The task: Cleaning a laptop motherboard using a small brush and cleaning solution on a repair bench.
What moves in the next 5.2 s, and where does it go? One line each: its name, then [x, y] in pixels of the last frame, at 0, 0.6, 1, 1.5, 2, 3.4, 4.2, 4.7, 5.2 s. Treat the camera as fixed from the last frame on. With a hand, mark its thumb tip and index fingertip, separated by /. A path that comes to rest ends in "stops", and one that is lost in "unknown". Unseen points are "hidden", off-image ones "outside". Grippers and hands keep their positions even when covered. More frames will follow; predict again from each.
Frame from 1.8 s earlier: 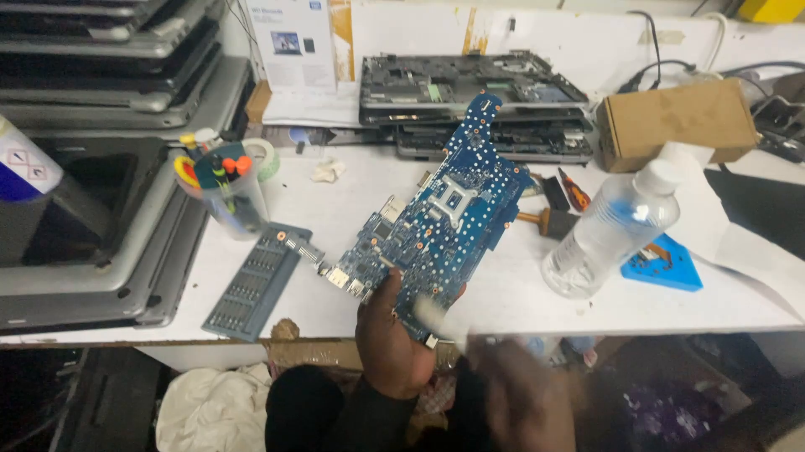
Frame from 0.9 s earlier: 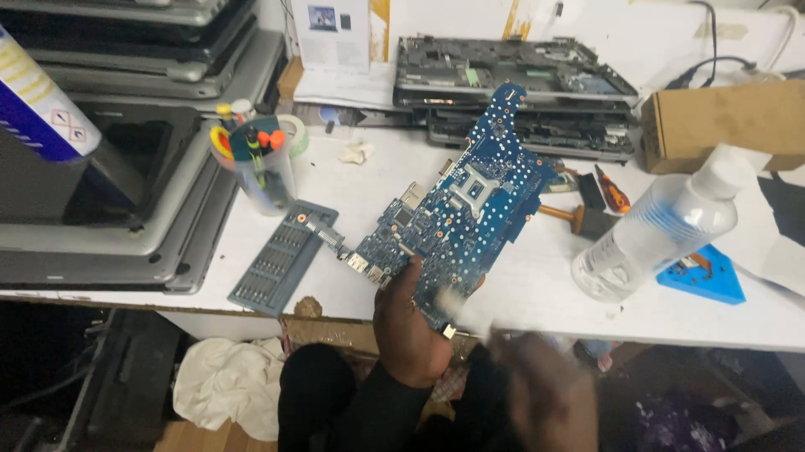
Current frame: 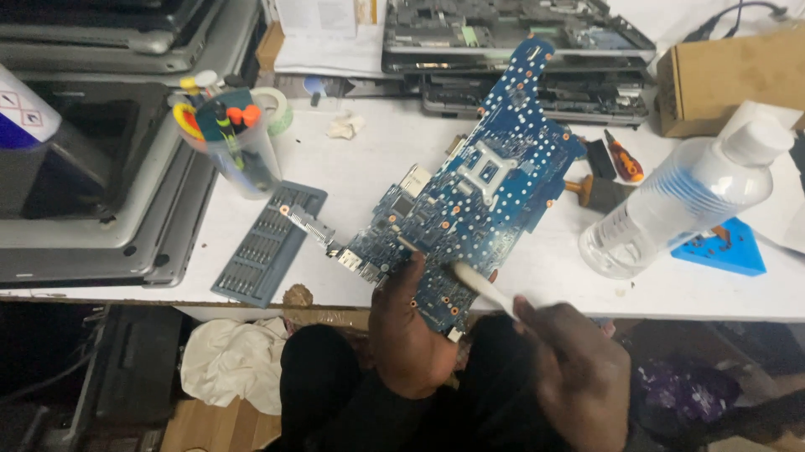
blue laptop motherboard: [465, 201] [467, 207] [467, 206] [476, 219] [489, 238] [471, 251] [470, 252] [471, 248] [464, 244]
white toothbrush: [491, 291] [465, 321] [505, 308] [492, 307] hidden [602, 349] [594, 339] [611, 298] [711, 229]
clear plastic bottle with white cap: [674, 201] [674, 201] [674, 201] [674, 201] [674, 201] [630, 278] [635, 271] [623, 248] [695, 204]
left hand: [413, 258]/[438, 244] [411, 265]/[444, 256] [412, 275]/[412, 263] [452, 301]/[420, 270] [430, 313]/[425, 284] [402, 300]/[428, 292] [403, 297]/[431, 288] [402, 294]/[421, 284] [416, 297]/[397, 264]
right hand: [525, 328]/[515, 309] [508, 346]/[486, 333] [534, 339]/[529, 323] [539, 348]/[518, 326] [728, 304]/[757, 269] [659, 332]/[590, 244] [620, 352]/[589, 238] [631, 308]/[602, 204] [675, 249]/[721, 220]

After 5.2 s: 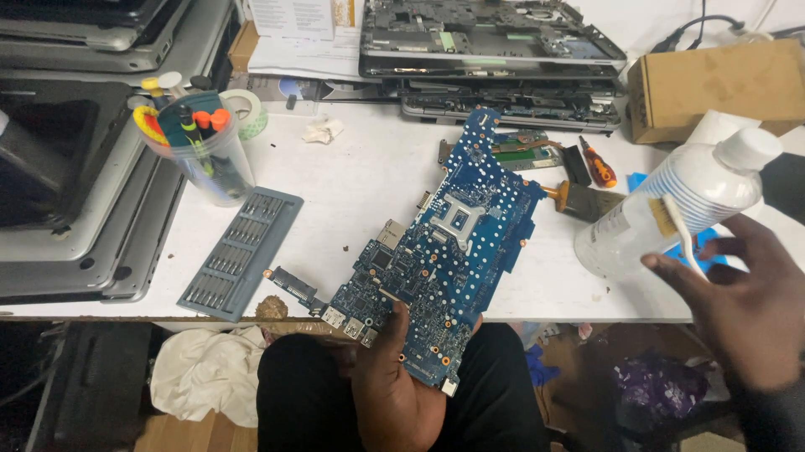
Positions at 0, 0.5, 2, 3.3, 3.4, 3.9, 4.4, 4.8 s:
blue laptop motherboard: [445, 251] [456, 253] [458, 260] [460, 268] [461, 267] [458, 266] [464, 267] [465, 269]
white toothbrush: [682, 234] [483, 330] [458, 354] hidden hidden [616, 303] [565, 351] [561, 328]
clear plastic bottle with white cap: [669, 208] [669, 208] [669, 208] [669, 208] [669, 208] [615, 256] [568, 285] [567, 266]
left hand: [396, 307]/[377, 272] [407, 312]/[377, 282] [397, 309]/[367, 264] [389, 314]/[417, 292] [389, 315]/[416, 291] [385, 311]/[428, 287] [393, 320]/[422, 303] [391, 322]/[427, 297]
right hand: [649, 253]/[692, 224] [538, 357]/[503, 347] [530, 350]/[510, 337] [732, 272]/[726, 263] [706, 273]/[670, 229] [615, 293]/[602, 207] [608, 334]/[540, 243] [579, 358]/[547, 222]

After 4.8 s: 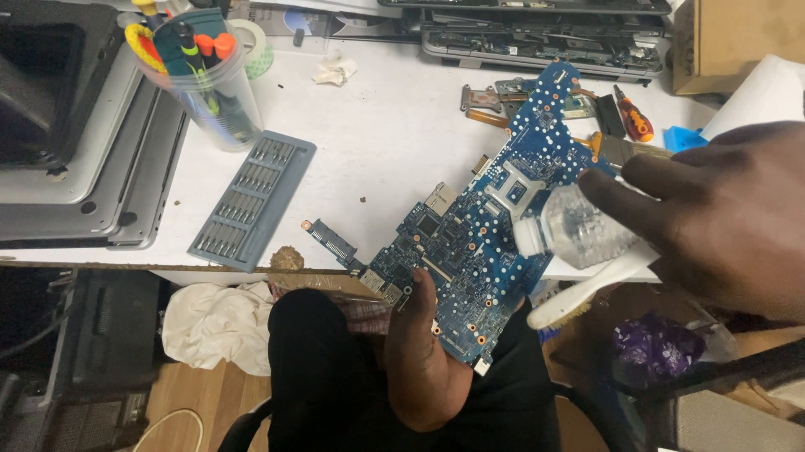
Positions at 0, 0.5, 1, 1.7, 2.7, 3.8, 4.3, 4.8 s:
blue laptop motherboard: [492, 223] [491, 224] [496, 224] [486, 229] [486, 240] stops
white toothbrush: [594, 286] [587, 305] [589, 326] [731, 222] [516, 265] [524, 234] [509, 259] [493, 276]
clear plastic bottle with white cap: [610, 220] [600, 235] [612, 253] [731, 168] stops
left hand: [414, 276]/[448, 253] [416, 277]/[442, 251] [421, 282]/[444, 262] [450, 310]/[411, 276] [415, 285]/[426, 282] [418, 287]/[422, 278] [426, 293]/[403, 279] [433, 307]/[414, 285]
right hand: [609, 316]/[587, 173] [601, 294]/[583, 196] [635, 290]/[584, 219] [705, 247]/[744, 235] [556, 243]/[542, 245] [565, 216]/[552, 218] [545, 243]/[535, 244] [535, 268]/[523, 272]

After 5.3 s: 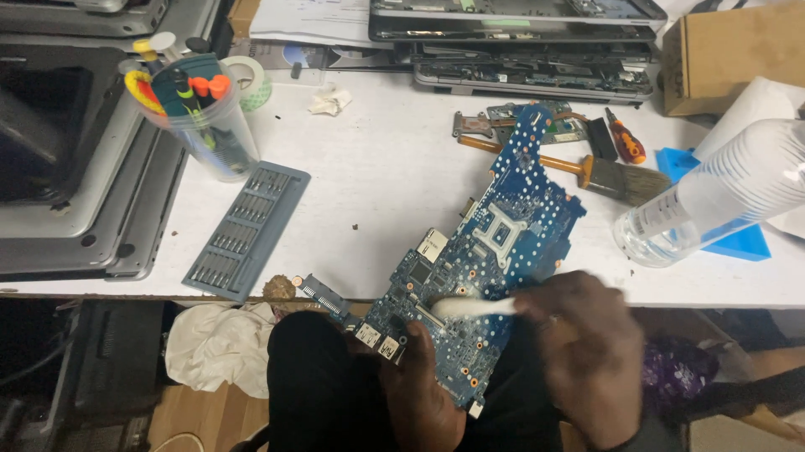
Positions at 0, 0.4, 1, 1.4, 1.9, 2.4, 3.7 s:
blue laptop motherboard: [481, 266] [481, 263] [472, 245] [457, 241] [452, 247] [437, 244] [429, 235]
white toothbrush: [482, 306] [484, 305] [572, 238] [589, 268] [495, 252] [480, 253] [486, 237]
left hand: [411, 329]/[400, 309] [412, 335]/[381, 317] [435, 340]/[395, 299] [421, 337]/[381, 290] [404, 343]/[389, 286] [392, 273]/[397, 241] [383, 316]/[389, 336]
right hand: [536, 303]/[516, 309] [528, 307]/[521, 302] [608, 241]/[609, 245] [611, 278]/[603, 271] [524, 245]/[525, 236] [510, 245]/[510, 235] [512, 243]/[511, 225]

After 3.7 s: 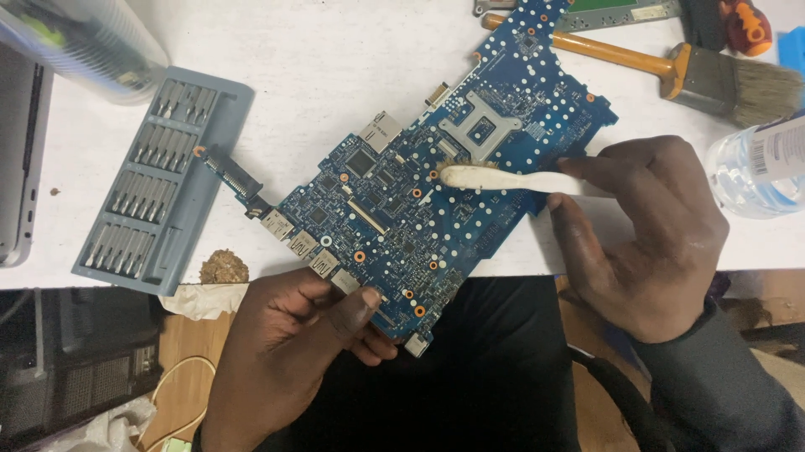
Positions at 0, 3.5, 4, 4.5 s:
blue laptop motherboard: [435, 176] [417, 256] [408, 246] [410, 260]
left hand: [374, 297]/[383, 318] [378, 288]/[374, 319] [367, 279]/[368, 308] [374, 280]/[375, 307]

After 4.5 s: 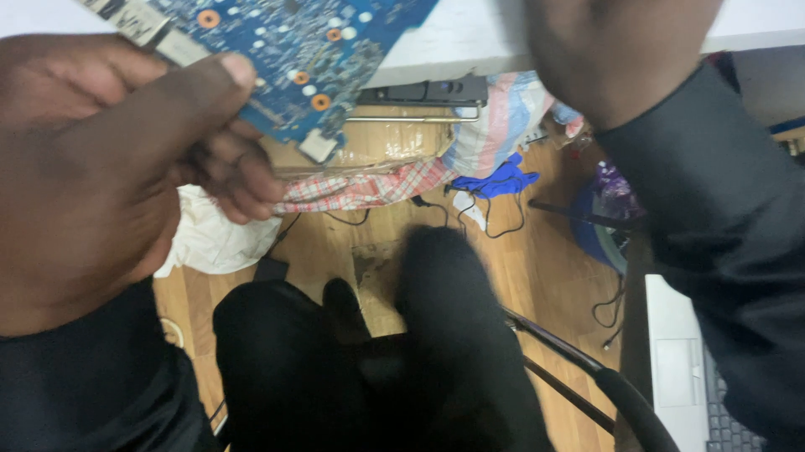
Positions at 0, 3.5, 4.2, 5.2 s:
blue laptop motherboard: [302, 45] outside outside outside
left hand: [244, 73]/[270, 139] [276, 103]/[293, 191] [265, 95]/[275, 180] [276, 143]/[291, 178]

